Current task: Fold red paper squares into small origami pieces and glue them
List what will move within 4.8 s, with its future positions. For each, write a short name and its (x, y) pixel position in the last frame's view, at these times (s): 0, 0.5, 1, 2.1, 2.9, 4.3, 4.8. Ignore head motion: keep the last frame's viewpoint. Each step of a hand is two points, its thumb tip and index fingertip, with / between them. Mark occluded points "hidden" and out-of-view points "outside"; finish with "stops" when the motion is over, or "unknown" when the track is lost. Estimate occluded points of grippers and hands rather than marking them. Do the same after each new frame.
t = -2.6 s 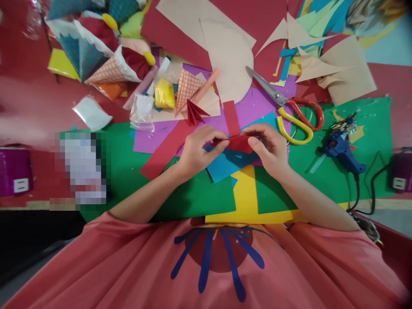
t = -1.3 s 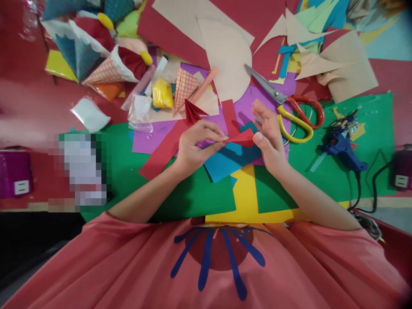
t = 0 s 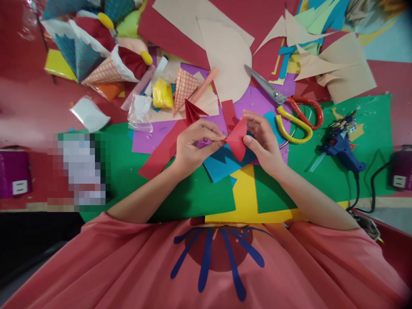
left hand: (227, 141)/(224, 142) (227, 142)/(224, 143) (225, 146)/(236, 142) (225, 144)/(234, 139) (226, 144)/(232, 143) (227, 149)/(233, 150) (226, 144)/(225, 146)
right hand: (243, 137)/(241, 116) (240, 142)/(238, 120) (240, 140)/(237, 123) (234, 154)/(233, 142) (242, 143)/(239, 142) (261, 119)/(259, 134) (240, 143)/(237, 143)

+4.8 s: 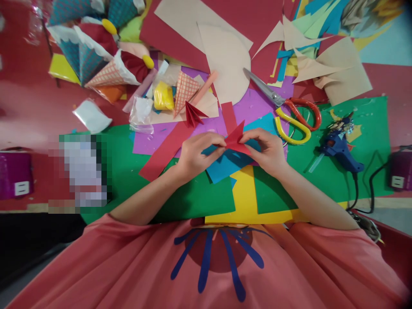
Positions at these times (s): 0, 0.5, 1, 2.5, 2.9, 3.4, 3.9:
red folded paper piece: (236, 140) (234, 145) (237, 140) (235, 146) (235, 149) (237, 145) (238, 144)
left hand: (225, 145)/(225, 147) (225, 148)/(229, 149) (224, 144)/(222, 146) (229, 145)/(217, 156) (228, 149)/(220, 155) (232, 148)/(223, 154) (234, 144)/(222, 149)
right hand: (240, 144)/(237, 145) (237, 148)/(235, 152) (240, 145)/(240, 148) (230, 149)/(239, 153) (228, 152)/(229, 151) (232, 150)/(230, 150) (236, 147)/(237, 147)

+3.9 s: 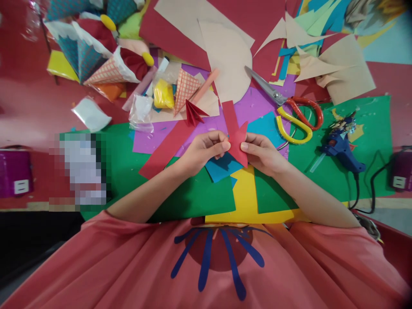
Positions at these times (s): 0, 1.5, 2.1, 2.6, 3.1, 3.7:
red folded paper piece: (239, 143) (231, 142) (230, 141) (236, 135) (229, 153) (227, 147)
left hand: (235, 144)/(222, 149) (235, 149)/(230, 150) (232, 138)/(221, 158) (231, 156)/(240, 141) (243, 160)/(239, 169) (230, 144)/(218, 152)
right hand: (237, 146)/(237, 146) (234, 145)/(239, 147) (238, 140)/(242, 142) (240, 137)/(245, 141) (237, 142)/(236, 142) (286, 121)/(284, 90)

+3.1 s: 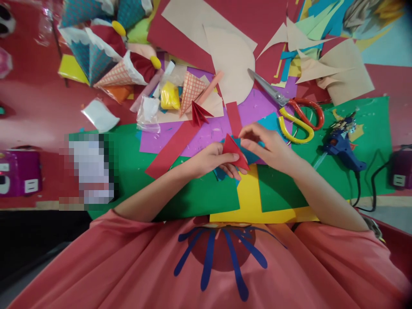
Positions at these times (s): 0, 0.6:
left hand: (248, 159)/(243, 167) (234, 144)/(223, 152)
right hand: (241, 142)/(241, 141) (288, 122)/(286, 92)

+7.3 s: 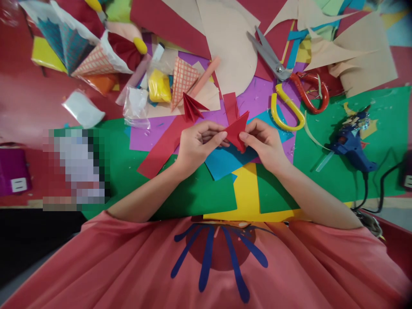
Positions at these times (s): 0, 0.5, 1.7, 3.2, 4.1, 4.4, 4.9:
red folded paper piece: (238, 132) (242, 142) (232, 143) (240, 148) (234, 136) (226, 146) (231, 145)
left hand: (231, 134)/(225, 133) (231, 140)/(232, 137) (233, 146)/(232, 142) (233, 149)/(235, 142) (228, 131)/(223, 132) (232, 137)/(227, 142) (234, 138)/(226, 145)
right hand: (237, 132)/(246, 138) (241, 134)/(246, 139) (236, 141)/(235, 143) (237, 136)/(238, 135) (238, 139)/(244, 136) (226, 155)/(234, 155) (228, 158)/(236, 153)

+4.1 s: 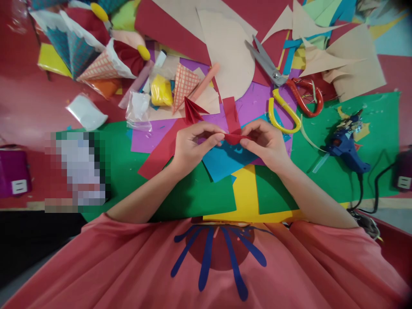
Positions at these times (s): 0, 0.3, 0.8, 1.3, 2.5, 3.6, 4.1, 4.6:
red folded paper piece: (233, 138) (225, 148) (230, 147) (235, 146) (232, 146) (240, 126) stops
red pleated origami piece: (193, 111) (193, 111) (193, 111) (193, 111) (226, 153) (224, 143) (226, 141) (226, 140)
blue hot glue gun: (344, 145) (344, 145) (344, 145) (344, 145) (344, 145) (346, 143) (327, 137) (290, 125)
left hand: (227, 134)/(223, 135) (232, 140)/(226, 144) (233, 140)/(226, 147) (223, 131)/(222, 135) (231, 143)/(225, 140) (228, 137)/(223, 142) (228, 137)/(221, 146) unknown
right hand: (237, 141)/(242, 138) (225, 157)/(233, 157) (227, 159)/(235, 155) (235, 142)/(238, 140) (230, 148)/(235, 151) (330, 155)/(346, 138) unknown

